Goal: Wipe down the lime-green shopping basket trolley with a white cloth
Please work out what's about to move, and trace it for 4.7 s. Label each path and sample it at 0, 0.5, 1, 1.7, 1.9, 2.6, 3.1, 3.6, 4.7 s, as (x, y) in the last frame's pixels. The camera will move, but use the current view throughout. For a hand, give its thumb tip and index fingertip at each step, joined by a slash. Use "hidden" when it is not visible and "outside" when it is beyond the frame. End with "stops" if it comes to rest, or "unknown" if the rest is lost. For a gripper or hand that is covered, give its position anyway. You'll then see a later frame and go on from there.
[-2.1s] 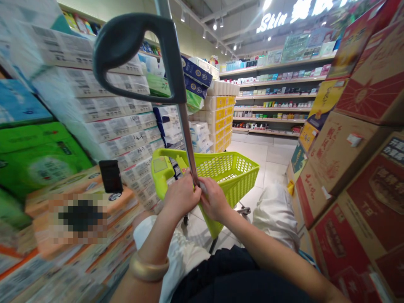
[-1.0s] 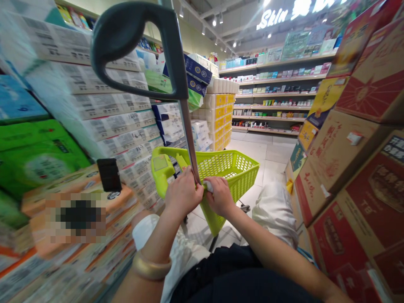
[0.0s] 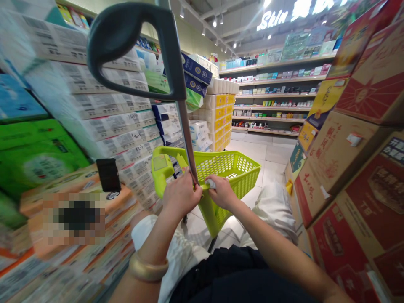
small white cloth: (211, 183) (208, 186) (211, 187) (208, 188) (205, 188) (212, 185) (214, 185) (210, 186) (200, 188)
right hand: (211, 190)/(203, 183) (206, 193)/(200, 184) (211, 186)/(204, 181) (200, 189)/(196, 185) (202, 189)/(193, 185) (211, 189)/(205, 183) (212, 189)/(206, 183) (209, 190)/(203, 185) (201, 191)/(196, 186)

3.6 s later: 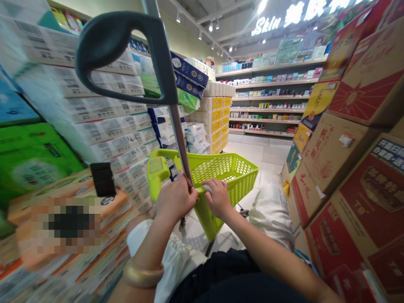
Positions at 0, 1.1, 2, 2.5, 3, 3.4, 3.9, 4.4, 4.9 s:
lime-green shopping trolley: (209, 174) (207, 176) (205, 176) (203, 179) (202, 180) stops
small white cloth: (207, 189) (197, 191) (207, 187) (209, 187) (206, 190) (211, 189) (211, 188) (208, 190) (212, 190)
left hand: (191, 187)/(185, 176) (185, 186)/(180, 176) (192, 193)/(191, 173) (201, 201)/(202, 188) (198, 201)/(197, 191) stops
right hand: (206, 193)/(200, 187) (198, 194)/(192, 189) (206, 191)/(202, 185) (209, 190)/(205, 186) (206, 194)/(202, 188) (211, 194)/(208, 186) (211, 194)/(207, 187) (208, 195)/(204, 188) (213, 195)/(208, 187)

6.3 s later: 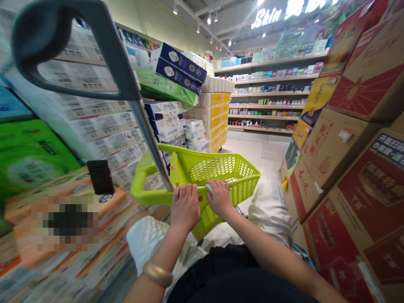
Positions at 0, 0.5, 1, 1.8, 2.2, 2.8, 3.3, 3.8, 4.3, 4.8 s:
small white cloth: (209, 188) (207, 187) (204, 188) (222, 184) (200, 188) (204, 188) (201, 188) (203, 188) (213, 186) (221, 185)
right hand: (211, 193)/(205, 185) (209, 193)/(203, 186) (205, 194)/(199, 187) (223, 189)/(218, 183) (202, 193)/(197, 187) (206, 193)/(201, 187) (202, 195)/(196, 187) (205, 193)/(200, 186) (216, 190)/(211, 185) (223, 189)/(219, 184)

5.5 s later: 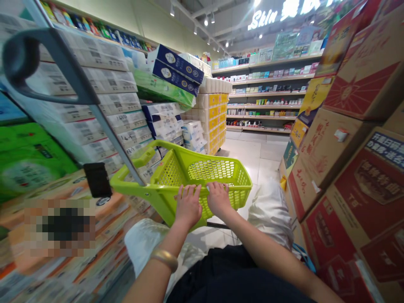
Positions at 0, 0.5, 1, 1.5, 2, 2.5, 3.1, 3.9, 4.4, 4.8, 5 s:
small white cloth: (208, 188) (226, 186) (226, 187) (210, 190) (214, 189) (226, 189) (209, 191) (223, 190) (220, 191) (207, 192) (216, 193)
right hand: (212, 194)/(207, 187) (228, 191)/(224, 185) (228, 192)/(224, 186) (212, 195)/(207, 190) (214, 193)/(211, 188) (228, 194)/(223, 189) (212, 196)/(207, 190) (225, 194)/(221, 189) (222, 196)/(217, 190) (209, 198)/(205, 191) (218, 197)/(213, 191)

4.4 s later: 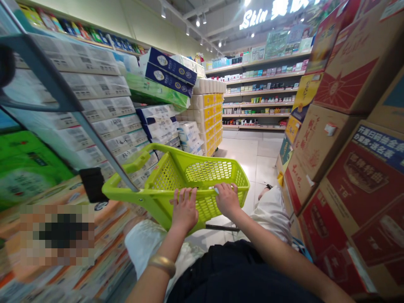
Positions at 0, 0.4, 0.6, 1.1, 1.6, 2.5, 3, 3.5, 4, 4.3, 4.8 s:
lime-green shopping trolley: (187, 182) (187, 182) (186, 182) (187, 182) (187, 183) (195, 178) (198, 177) stops
small white cloth: (217, 190) (204, 191) (213, 192) (202, 191) (217, 191) (236, 186) (238, 188) (237, 189) (221, 196) (224, 202) (224, 207)
left hand: (192, 209)/(196, 189) (193, 209)/(196, 190) (193, 210)/(196, 190) (194, 209)/(197, 189) (194, 209)/(196, 190) (197, 205)/(200, 182) (197, 203)/(200, 181) (195, 199)/(199, 177) (211, 212)/(214, 188) (206, 212)/(210, 189) (202, 213)/(207, 189)
right hand: (219, 195)/(214, 189) (206, 197)/(202, 190) (215, 196)/(210, 190) (205, 196)/(200, 191) (219, 195)/(214, 190) (238, 190)/(233, 185) (240, 192)/(236, 187) (239, 192)/(235, 187) (225, 201)/(220, 194) (228, 207)/(221, 198) (228, 209)/(222, 203)

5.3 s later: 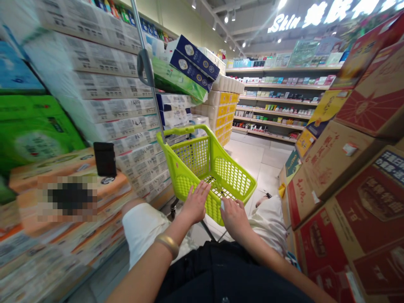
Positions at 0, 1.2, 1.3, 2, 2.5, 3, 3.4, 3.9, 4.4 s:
small white cloth: (222, 205) (221, 208) (218, 204) (215, 204) (215, 209) (215, 209) (215, 211) (210, 206) (209, 204)
left hand: (201, 208)/(210, 186) (200, 210)/(209, 187) (199, 211)/(209, 188) (199, 210)/(208, 189) (200, 204)/(206, 192) (200, 203)/(205, 193) (199, 204)/(205, 194) stops
right hand: (222, 207)/(220, 200) (222, 210)/(219, 204) (219, 207)/(216, 201) (216, 207)/(213, 201) (217, 212)/(213, 206) (216, 212)/(212, 204) (216, 213)/(212, 204) (210, 210)/(208, 200) (209, 209)/(207, 200)

